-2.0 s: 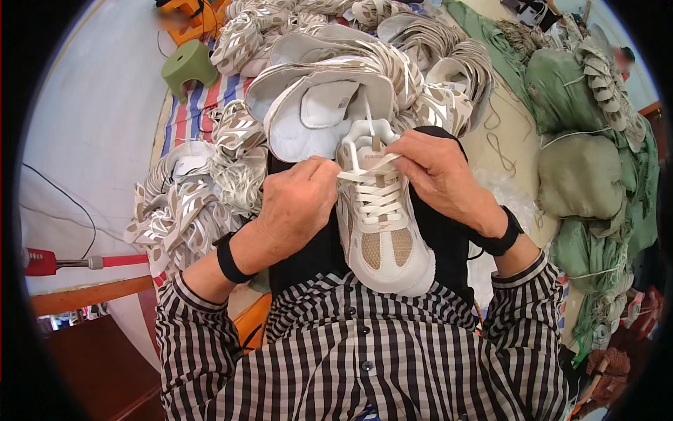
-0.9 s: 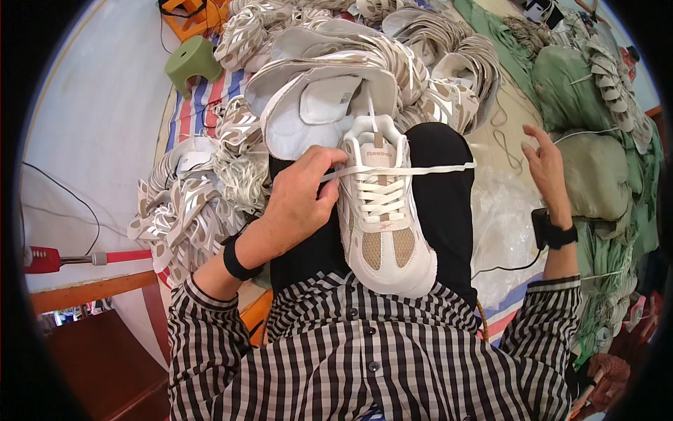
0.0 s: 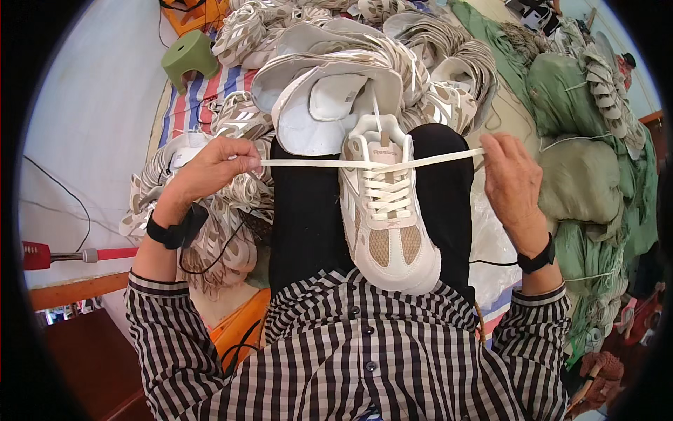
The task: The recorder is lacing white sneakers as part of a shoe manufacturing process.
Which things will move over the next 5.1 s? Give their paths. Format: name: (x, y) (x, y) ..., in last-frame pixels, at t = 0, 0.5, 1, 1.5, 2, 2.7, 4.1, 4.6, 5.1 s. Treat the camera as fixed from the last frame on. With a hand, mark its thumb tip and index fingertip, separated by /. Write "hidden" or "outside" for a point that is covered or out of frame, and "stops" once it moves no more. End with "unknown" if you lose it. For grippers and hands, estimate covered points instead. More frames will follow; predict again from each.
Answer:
white shoelace: (386, 177) (383, 174) (379, 174) (377, 176) (348, 175) (385, 177) (384, 181) stops
left hand: (259, 162)/(257, 172) (246, 188)/(246, 186) (204, 182)/(206, 168) (166, 197)/(166, 198) (170, 198)/(172, 196) (279, 202)/(285, 195) (343, 161)/(346, 159) (350, 167)/(352, 166) (355, 175)/(358, 170)
right hand: (490, 157)/(485, 142) (534, 180)/(532, 180) (545, 201)/(540, 197) (465, 155)/(456, 150) (414, 166)/(415, 159) (420, 165)/(419, 154) (422, 163)/(422, 152) (415, 165)/(415, 154) (418, 165)/(418, 155)

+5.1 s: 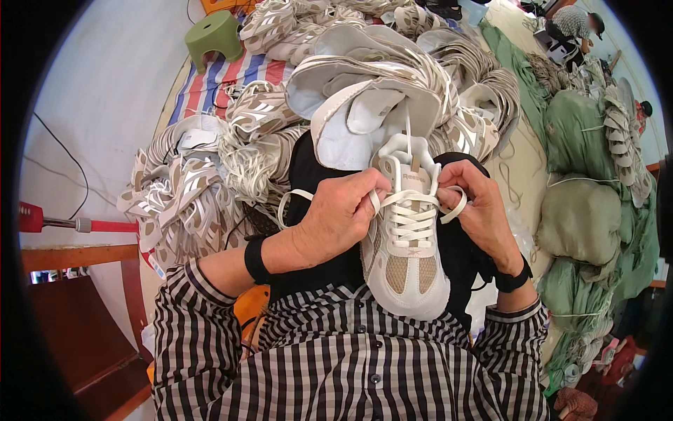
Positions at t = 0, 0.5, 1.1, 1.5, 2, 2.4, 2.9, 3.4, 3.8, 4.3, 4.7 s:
white and beige sneaker upper: (410, 234) (410, 234) (407, 233) (411, 234) (410, 234) (409, 235) (403, 233) (420, 286) (425, 316) (408, 236) (409, 236)
white shoelace: (411, 205) (410, 205) (409, 205) (414, 205) (412, 206) (412, 208) (406, 206) (424, 297) (413, 192) stops
left hand: (382, 194)/(384, 189) (383, 188)/(387, 183) (372, 187)/(372, 188) (372, 196)/(385, 181) (378, 190)/(387, 181) (381, 186)/(377, 186) (388, 183)/(381, 181) (420, 386)/(436, 378) (583, 249)/(580, 243) (470, 121)/(468, 107) (395, 178)/(404, 161)
right hand: (442, 193)/(444, 183) (442, 193)/(444, 182) (457, 176)/(455, 167) (440, 187)/(436, 176) (444, 197)/(432, 183) (432, 188)/(427, 184) (416, 185)/(417, 190) (338, 227)/(329, 209) (452, 138)/(441, 124) (464, 211)/(464, 204) (497, 168)/(482, 166)

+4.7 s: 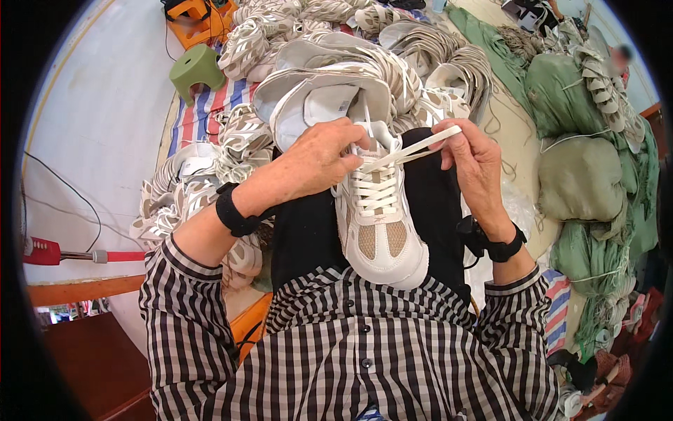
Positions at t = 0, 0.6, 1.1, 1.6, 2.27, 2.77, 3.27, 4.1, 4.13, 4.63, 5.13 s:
left hand: (356, 161)/(363, 145) (341, 162)/(333, 158) (232, 164)/(224, 168) (226, 167)/(221, 168) (340, 178)/(342, 165) (342, 179)/(341, 167) (358, 169)/(362, 159) (332, 167)/(337, 150) (333, 167)/(338, 150) (350, 172)/(359, 151) (362, 180)/(355, 176)
right hand: (448, 130)/(435, 132) (450, 141)/(439, 147) (405, 160)/(407, 165) (403, 171)/(405, 171) (391, 159)/(390, 152) (417, 151)/(420, 151) (505, 120)/(503, 117) (405, 169)/(407, 163) stops

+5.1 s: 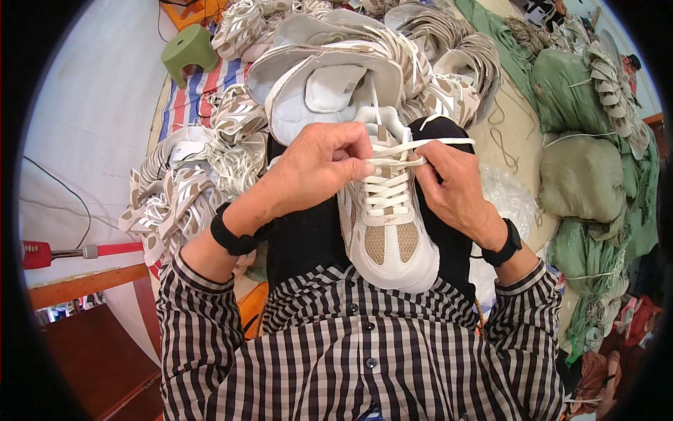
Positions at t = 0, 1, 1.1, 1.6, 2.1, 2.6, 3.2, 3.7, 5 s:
white and beige sneaker upper: (388, 207) (386, 207) (387, 207) (384, 203) (380, 201) (386, 204) (387, 204) (382, 200) (375, 213)
white shoelace: (387, 166) (384, 164) (384, 164) (381, 161) (377, 159) (384, 162) (382, 162) (378, 165) (372, 176)
left hand: (371, 173)/(363, 168) (302, 168)/(311, 153) (279, 173)/(287, 160) (195, 174)/(195, 173) (188, 185)/(187, 184) (298, 179)/(325, 158) (317, 194)/(325, 165) (304, 180)/(307, 169) (214, 193)/(217, 188)
right hand: (420, 164)/(420, 160) (466, 142)/(461, 132) (485, 140)/(481, 132) (531, 160)/(530, 159) (542, 183)/(540, 181) (470, 147)/(461, 136) (442, 147)/(437, 142) (435, 152)/(430, 146) (417, 154)/(417, 151)

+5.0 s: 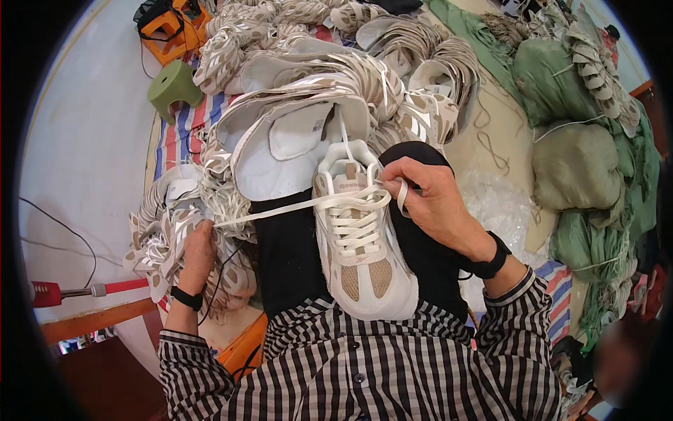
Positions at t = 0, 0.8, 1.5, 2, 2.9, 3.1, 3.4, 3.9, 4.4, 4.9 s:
white shoelace: (352, 206) (358, 207) (359, 206) (359, 206) (362, 220) (359, 213) (356, 212) (360, 218) (358, 230) (362, 200)
left hand: (209, 233)/(211, 228) (322, 190)/(328, 176) (320, 185)/(329, 183) (316, 196)/(330, 186) (340, 204)/(339, 196) (327, 201)/(329, 192) (319, 199)/(322, 195) (322, 198)/(322, 199) (328, 200)/(332, 190) (315, 204)/(313, 197)
right hand: (389, 185)/(389, 182) (386, 183)/(388, 179) (389, 186)/(391, 181) (389, 187)/(393, 183) (392, 188)/(389, 184) (393, 189)/(389, 181) (376, 170)/(372, 162) (353, 199)/(347, 193) (348, 190)/(348, 183) (485, 130)/(489, 128)

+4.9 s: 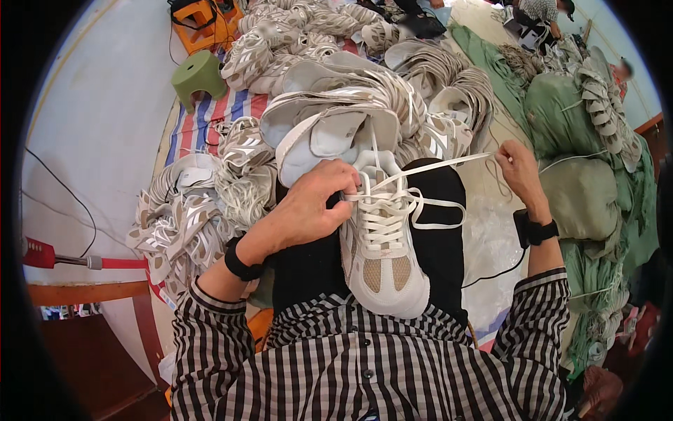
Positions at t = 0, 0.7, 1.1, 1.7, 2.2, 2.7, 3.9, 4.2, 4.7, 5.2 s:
left hand: (345, 202)/(345, 195) (357, 174)/(364, 167) (351, 191)/(358, 183) (346, 192)/(357, 182) (380, 182)/(382, 181) (385, 195)/(390, 199) (201, 196)/(204, 204) (226, 204)/(228, 213) (181, 193)/(184, 202) (175, 202)/(180, 209)
right hand: (496, 155)/(500, 153) (490, 170)/(495, 171) (540, 186)/(538, 195) (516, 159)/(513, 155) (410, 196)/(405, 188) (411, 196)/(404, 188) (420, 176)/(416, 171) (419, 167)/(410, 171) (422, 191)/(422, 188) (411, 195)/(412, 192)

